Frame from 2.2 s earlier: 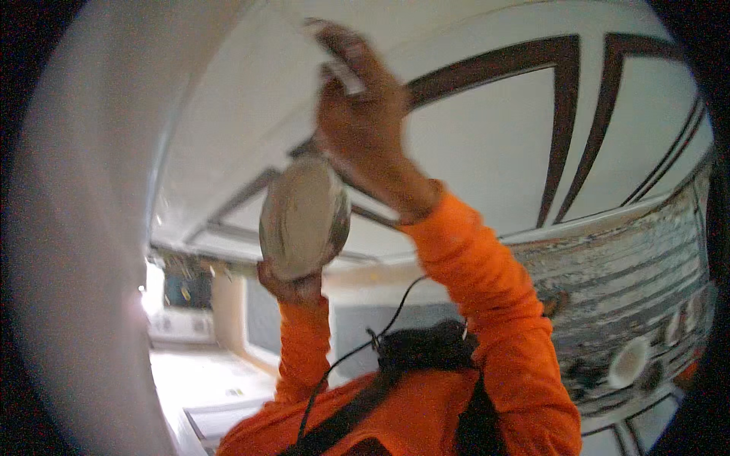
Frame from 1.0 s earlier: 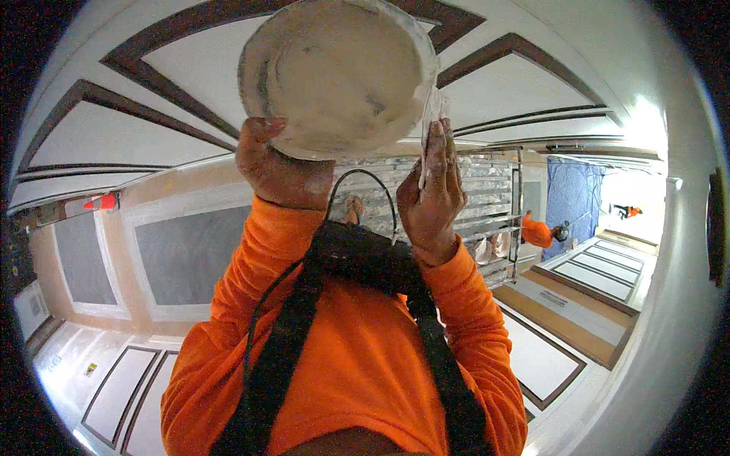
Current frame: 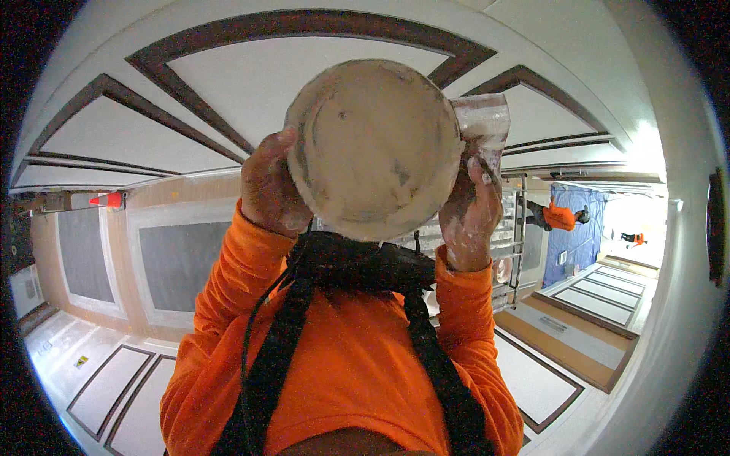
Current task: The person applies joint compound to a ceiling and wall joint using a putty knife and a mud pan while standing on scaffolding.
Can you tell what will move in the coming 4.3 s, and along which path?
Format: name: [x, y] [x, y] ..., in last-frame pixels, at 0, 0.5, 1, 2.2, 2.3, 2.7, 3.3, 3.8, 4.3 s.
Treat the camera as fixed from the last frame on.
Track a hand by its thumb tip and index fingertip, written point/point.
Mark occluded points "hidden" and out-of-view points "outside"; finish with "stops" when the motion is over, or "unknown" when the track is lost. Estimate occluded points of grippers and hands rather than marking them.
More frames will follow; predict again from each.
round bowl of joint compound: [373, 149] [386, 163] [376, 153] [388, 134] [385, 128] [361, 113] [318, 93] [275, 24] [243, 30]
flat reddish putty scraper: [481, 131] [464, 142] [478, 140] [518, 116] [530, 112] [368, 101] [372, 118] outside hidden
left hand: [272, 151]/[317, 111] [307, 179]/[338, 147] [289, 173]/[315, 125] [299, 144]/[355, 109] [323, 143]/[363, 110] [330, 130]/[355, 101] [278, 124]/[323, 95] [212, 58]/[243, 17] [173, 58]/[195, 15]
right hand: [475, 162]/[469, 135] [470, 167]/[464, 147] [492, 161]/[485, 140] [530, 145]/[527, 127] [548, 146]/[548, 122] [399, 128]/[387, 97] [401, 65]/[386, 55] outside outside

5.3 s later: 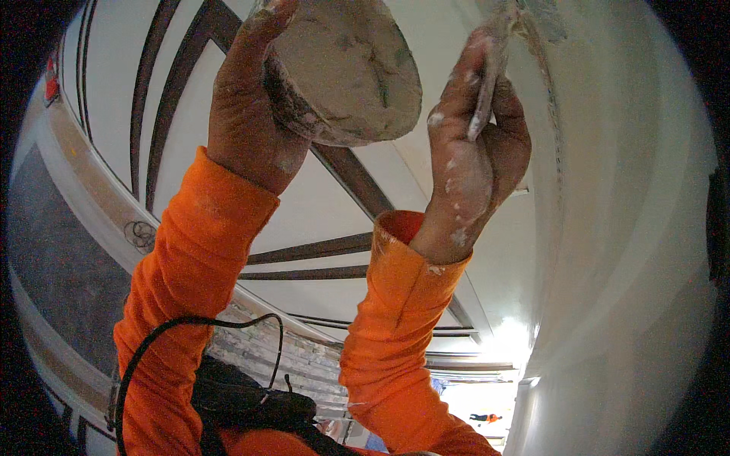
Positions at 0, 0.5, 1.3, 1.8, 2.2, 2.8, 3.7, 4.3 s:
round bowl of joint compound: [342, 68] [378, 80] [374, 82] [342, 92] [352, 98] [350, 96] [294, 153] [302, 214]
flat reddish putty scraper: [492, 71] [533, 139] [576, 143] [494, 63] [534, 183] [570, 139] [411, 221] [425, 255]
left hand: outside outside/[374, 3] [308, 3]/[347, 0] [277, 45]/[314, 34] [288, 53]/[321, 43] [281, 45]/[318, 30] [239, 155]/[271, 113] [237, 241]/[263, 183]
right hand: [504, 89]/[503, 44] [528, 151]/[535, 121] [571, 180]/[546, 124] [503, 81]/[506, 46] [529, 197]/[531, 160] [566, 155]/[543, 101] [406, 238]/[400, 187] [436, 276]/[427, 249]

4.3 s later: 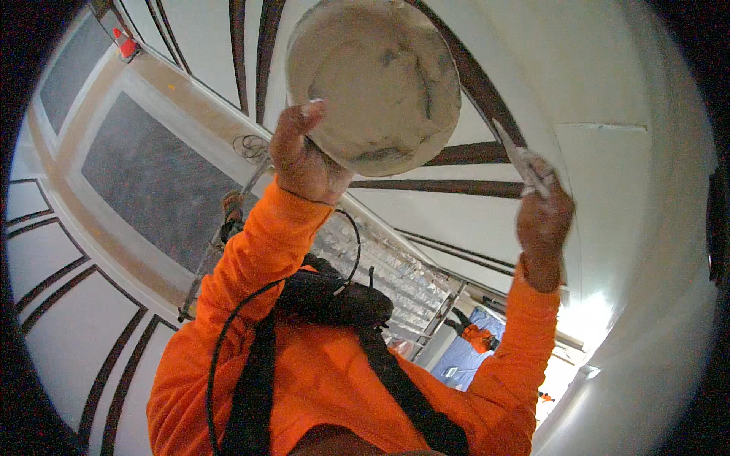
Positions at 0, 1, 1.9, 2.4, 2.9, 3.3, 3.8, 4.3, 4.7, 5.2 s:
round bowl of joint compound: [373, 85] [372, 104] [365, 72] [402, 54] outside outside outside [508, 19] [597, 21] [599, 54]
flat reddish putty scraper: [519, 157] [437, 148] [419, 141] [451, 125] hidden [674, 89] hidden [666, 115] [687, 196] hidden
left hand: [301, 106]/[336, 61] [324, 133]/[355, 112] [322, 80]/[376, 68] [342, 63]/[378, 50] outside unknown
right hand: [529, 185]/[521, 149] [463, 110]/[442, 109] [409, 104]/[388, 96] [497, 84]/[450, 75] [654, 68]/outside [665, 145]/[644, 54] unknown

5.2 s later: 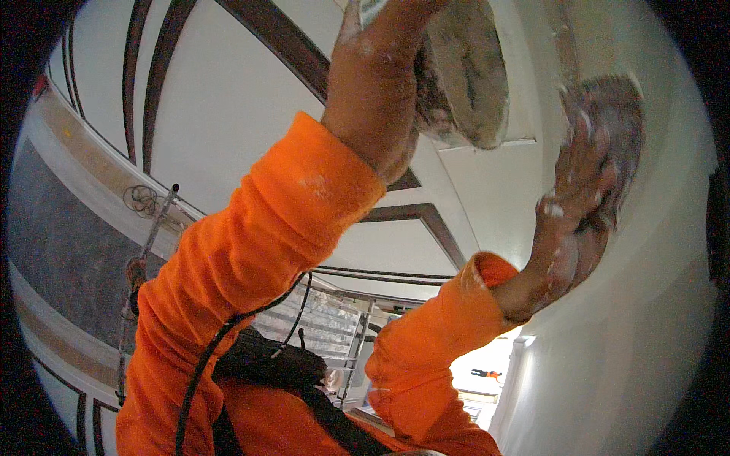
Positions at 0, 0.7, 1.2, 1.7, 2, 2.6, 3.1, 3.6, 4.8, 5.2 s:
round bowl of joint compound: [459, 71] [446, 83] [450, 109] [141, 29] hidden hidden hidden hidden hidden hidden
flat reddish putty scraper: [610, 135] [585, 104] [544, 231] [469, 153] [559, 116] [529, 195] outside hidden hidden [571, 138]
left hand: outside outside [403, 37]/[443, 27] unknown
right hand: [610, 195]/[586, 127] [582, 145]/[574, 89] [548, 249]/[549, 207] [455, 182]/[462, 169] [557, 125]/[555, 107] [522, 187]/[539, 191] outside unknown

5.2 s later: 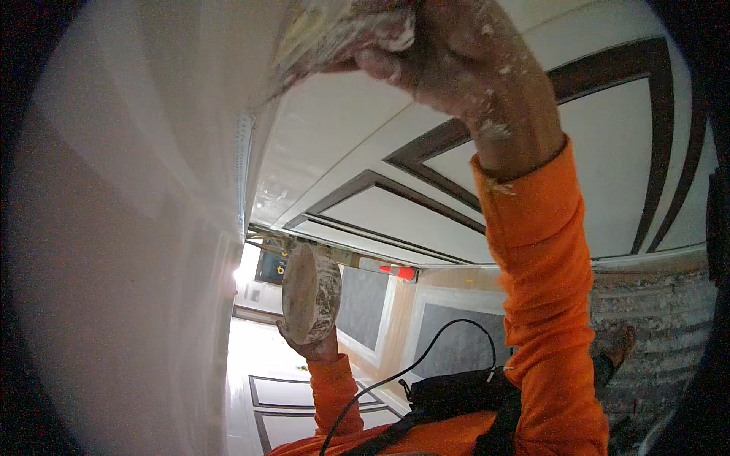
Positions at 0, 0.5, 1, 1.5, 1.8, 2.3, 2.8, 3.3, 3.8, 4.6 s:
round bowl of joint compound: [310, 293] [310, 274] [300, 295] [314, 288] [342, 256] [341, 244] [324, 275] [311, 297] [313, 299] [318, 275]
flat reddish putty scraper: [340, 36] [327, 27] [319, 21] [363, 108] outside [393, 32] [388, 45] [308, 125] [316, 172] [312, 37]
left hand: [277, 321]/[290, 294] [267, 303]/[284, 272] [273, 320]/[279, 295] [287, 303]/[296, 275] [317, 279]/[321, 254] [301, 266]/[320, 238] [290, 292]/[303, 268] [284, 322]/[293, 303] [283, 327]/[292, 307] [279, 301]/[292, 272]

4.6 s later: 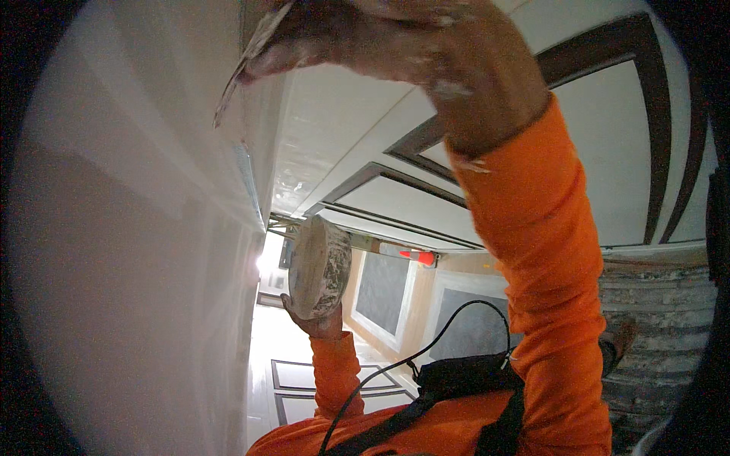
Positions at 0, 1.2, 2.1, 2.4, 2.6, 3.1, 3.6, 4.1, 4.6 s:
round bowl of joint compound: [319, 267] [313, 268] [321, 246] [362, 219] [362, 213] [370, 202] [379, 202] [351, 214] [310, 194]
flat reddish putty scraper: [251, 55] [265, 12] hidden hidden hidden [258, 19] [121, 133] [201, 191] [162, 52]
left hand: [282, 293]/[294, 265] [269, 296]/[285, 267] [282, 283]/[288, 248] [289, 268]/[312, 220] [301, 245]/[321, 202] [323, 218]/[342, 185] [330, 215]/[348, 187] [313, 222]/[330, 185] [297, 223]/[309, 180]
right hand: outside [269, 7]/[267, 5] unknown

